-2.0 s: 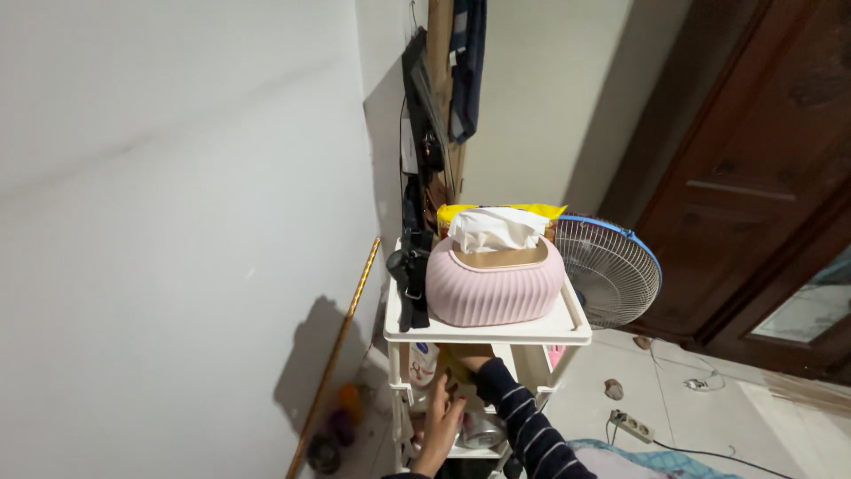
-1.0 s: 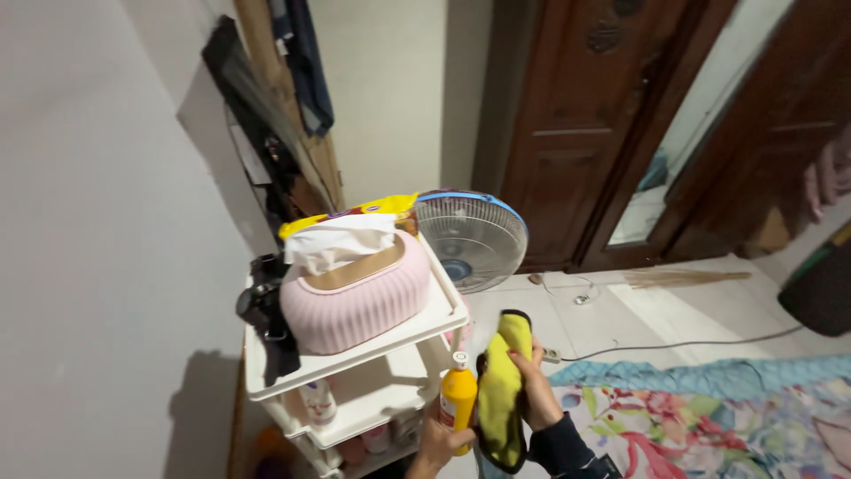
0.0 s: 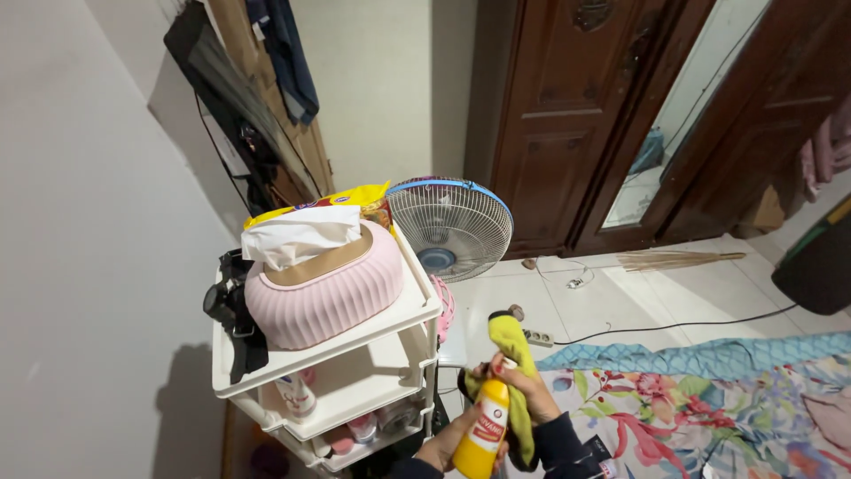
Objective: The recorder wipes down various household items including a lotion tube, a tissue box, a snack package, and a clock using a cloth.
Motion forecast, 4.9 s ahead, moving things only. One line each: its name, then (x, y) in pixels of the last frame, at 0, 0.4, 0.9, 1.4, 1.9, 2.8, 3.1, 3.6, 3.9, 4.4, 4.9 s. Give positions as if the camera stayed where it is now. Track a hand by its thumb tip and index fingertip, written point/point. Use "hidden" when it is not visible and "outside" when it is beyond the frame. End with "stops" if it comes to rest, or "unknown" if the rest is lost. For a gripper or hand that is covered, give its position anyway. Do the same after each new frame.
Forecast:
yellow-green cleaning cloth: (513, 379) (473, 393) (600, 475) outside outside (382, 391) (352, 412) (441, 417) (456, 423) (522, 392) (532, 376)
yellow-orange bottle with white cap: (484, 426) (482, 362) outside outside outside hidden hidden hidden hidden hidden hidden
white Nivea lotion tube: (296, 394) (296, 394) (296, 394) (296, 394) (296, 394) (296, 394) (329, 400) (411, 423) (436, 402) (503, 471) (509, 457)
left hand: (480, 402)/(503, 432) (467, 387)/(481, 386) (571, 449)/(580, 456) outside (584, 469)/outside (328, 417)/(333, 406) (325, 432)/(332, 423) (405, 420)/(394, 403) (416, 405)/(444, 392) (489, 407)/(507, 397) (504, 402)/(517, 389)
right hand: (499, 370)/(495, 365) (467, 406)/(474, 375) (607, 431)/(610, 426) outside (590, 473)/(605, 467) (370, 391)/(373, 366) (332, 391)/(342, 365) (425, 368)/(423, 363) (456, 437)/(449, 398) (511, 379)/(515, 345) (517, 378)/(526, 346)

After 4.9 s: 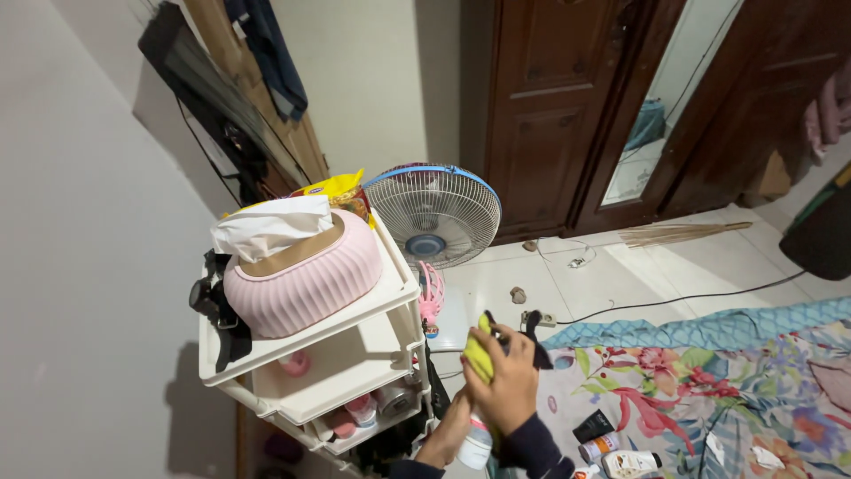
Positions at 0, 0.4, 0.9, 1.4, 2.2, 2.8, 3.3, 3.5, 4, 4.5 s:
yellow-green cleaning cloth: (480, 359) (497, 348) (495, 355) (484, 366) (475, 384) (489, 360) (499, 352) (442, 380) (505, 354) (517, 387)
white Nivea lotion tube: (476, 436) (483, 420) (463, 403) (473, 425) (460, 414) (476, 421) (458, 400) (454, 351) (478, 404) (490, 376)
left hand: (468, 384)/(484, 372) (472, 393)/(501, 416) (443, 386)/(463, 388) (462, 382)/(488, 386) (435, 367)/(462, 368) (449, 379)/(485, 381) (447, 374)/(466, 380) (421, 368)/(449, 358) (472, 381)/(492, 389) (476, 346)/(505, 356)
right hand: (466, 362)/(475, 332) (499, 331)/(501, 325) (503, 357)/(506, 331) (468, 349)/(480, 331) (471, 375)/(478, 347) (484, 329)/(493, 338) (504, 326)/(496, 336) (440, 389)/(447, 350) (507, 328)/(498, 329) (510, 396)/(512, 374)

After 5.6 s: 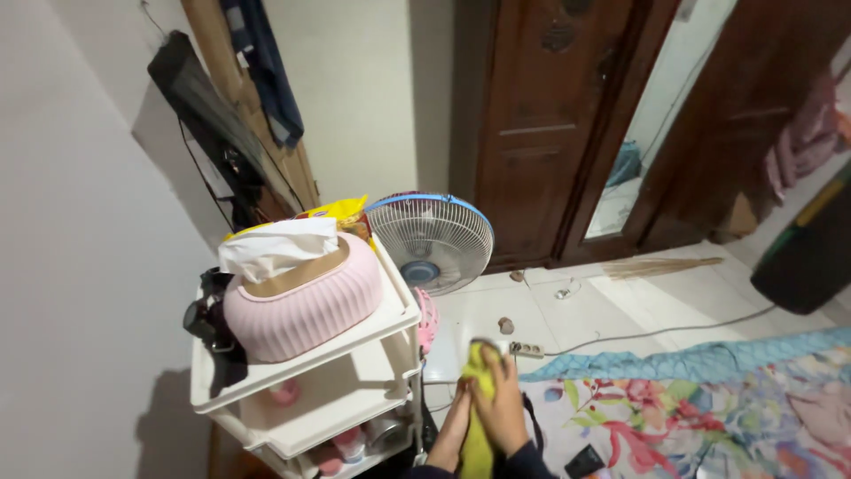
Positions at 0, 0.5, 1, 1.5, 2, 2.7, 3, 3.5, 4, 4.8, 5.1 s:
yellow-green cleaning cloth: (479, 399) (478, 418) (492, 439) (544, 442) (572, 457) outside outside outside (610, 426) (425, 359) (348, 356)
white Nivea lotion tube: hidden (457, 415) (464, 471) (511, 478) (539, 471) outside outside outside outside hidden hidden
pink ribbed tissue box: (303, 298) (303, 298) (303, 298) (303, 298) (303, 298) (303, 298) (303, 298) (303, 298) (303, 298) (303, 298) (316, 314)
left hand: (466, 380)/(478, 378) (453, 402)/(478, 403) (481, 423)/(505, 438) (520, 433)/(538, 438) (538, 431)/(547, 434) (579, 462)/(590, 465) outside/(587, 472) outside (557, 449)/(559, 433) (407, 364)/(385, 335) (317, 373)/(293, 352)
right hand: (470, 378)/(483, 349) (482, 370)/(496, 351) (497, 379)/(517, 374) (552, 390)/(557, 383) (564, 409)/(583, 378) (602, 425)/(614, 419) (609, 472)/(612, 459) outside/(660, 472) (611, 408)/(623, 393) (418, 342)/(418, 309) (333, 319)/(321, 281)

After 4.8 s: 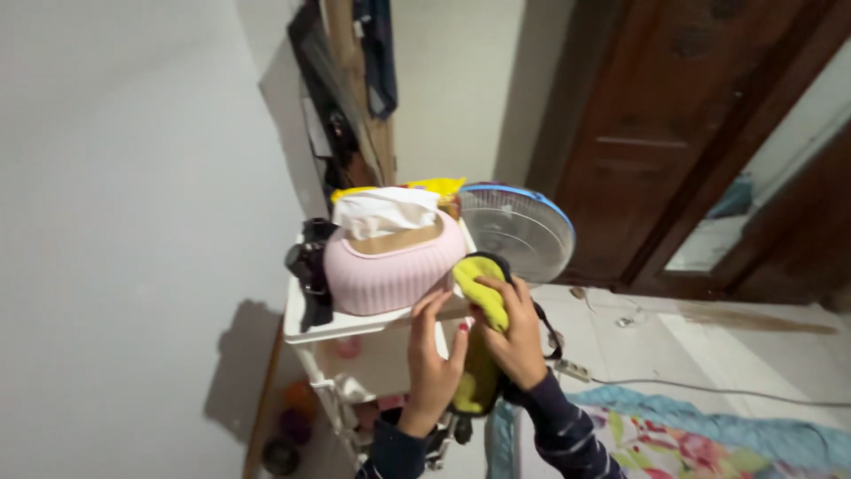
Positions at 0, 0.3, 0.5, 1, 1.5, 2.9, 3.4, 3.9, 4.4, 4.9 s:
yellow-green cleaning cloth: (480, 326) (412, 305) (411, 298) (443, 315) (609, 427) outside outside (725, 463) (622, 422) (596, 438)
pink ribbed tissue box: (394, 263) (383, 268) (392, 268) (429, 260) (540, 361) (583, 439) (598, 437) (590, 438) (581, 439) (574, 439)
left hand: (462, 327)/(447, 296) (382, 314)/(367, 290) (372, 312)/(357, 288) (392, 331)/(369, 305) (453, 405)/(442, 370) (602, 392)/(638, 391) (674, 441)/(681, 403) unknown
right hand: (476, 310)/(483, 279) (405, 270)/(401, 234) (404, 253)/(407, 231) (429, 309)/(442, 257) (572, 405)/(600, 328) (611, 472)/(613, 445) outside/(598, 457) (735, 451)/(753, 433) (626, 446)/(634, 425) (601, 453)/(601, 437)

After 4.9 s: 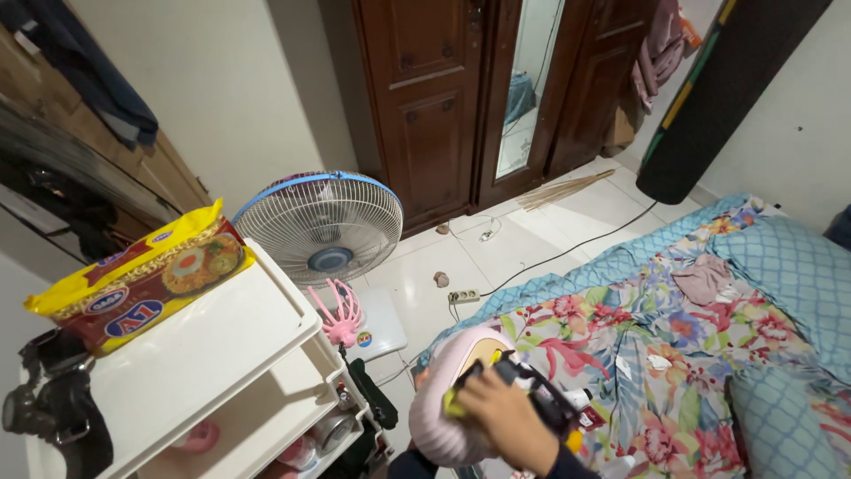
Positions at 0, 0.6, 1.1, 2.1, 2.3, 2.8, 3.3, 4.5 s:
yellow-green cleaning cloth: (465, 397) (499, 389) (549, 392) outside outside outside (553, 478) (296, 334)
pink ribbed tissue box: (459, 397) (458, 402) (458, 388) (546, 455) (565, 455) (578, 452) (564, 430) hidden
left hand: (453, 386)/(482, 357) (436, 368)/(484, 353) (438, 430)/(482, 423) (482, 409)/(509, 427) (497, 414)/(515, 431) (517, 415)/(538, 427) (511, 401)/(528, 411) (284, 325)/(250, 295)
right hand: (473, 407)/(468, 394) (491, 352)/(496, 345) (535, 352)/(533, 340) (584, 470)/(593, 456) (591, 476)/outside outside (571, 441)/(583, 464) (306, 342)/(285, 266)

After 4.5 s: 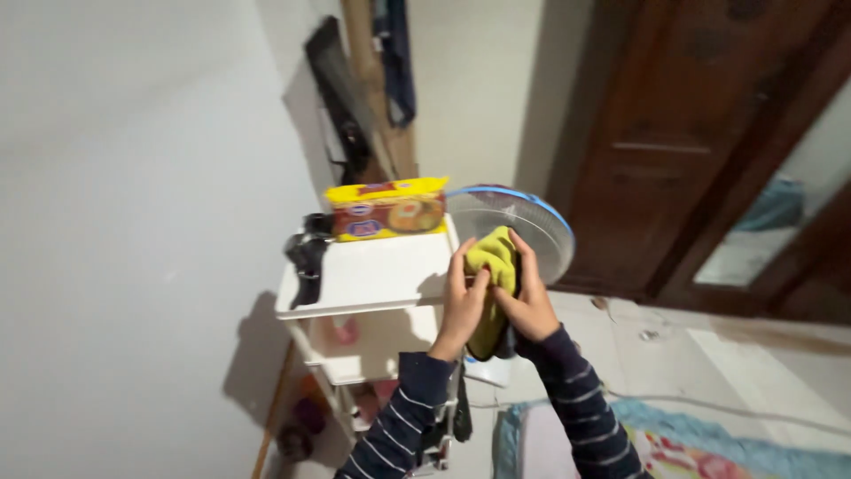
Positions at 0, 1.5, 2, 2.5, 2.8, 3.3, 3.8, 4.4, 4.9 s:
yellow-green cleaning cloth: (492, 282) (537, 282) (617, 323) (655, 342) (674, 341) (676, 360) (615, 343) (561, 353) (646, 399)
yellow and red snack package: (387, 210) (516, 266) (581, 335) (583, 356) (593, 343) (588, 360) (565, 360) (555, 364) (571, 393)
left hand: (487, 272)/(475, 241) (497, 273)/(501, 250) (565, 329)/(574, 310) (561, 347)/(572, 326) (527, 316)/(565, 321) (552, 347)/(568, 342) (547, 352)/(561, 337) (535, 354)/(549, 342) (540, 370)/(555, 346)
right hand: (497, 290)/(511, 232) (537, 236)/(536, 202) (627, 274)/(644, 254) (659, 307)/(685, 286) (660, 327)/(703, 290) (669, 345)/(682, 312) (603, 312)/(622, 296) (562, 323)/(575, 305) (641, 368)/(634, 360)

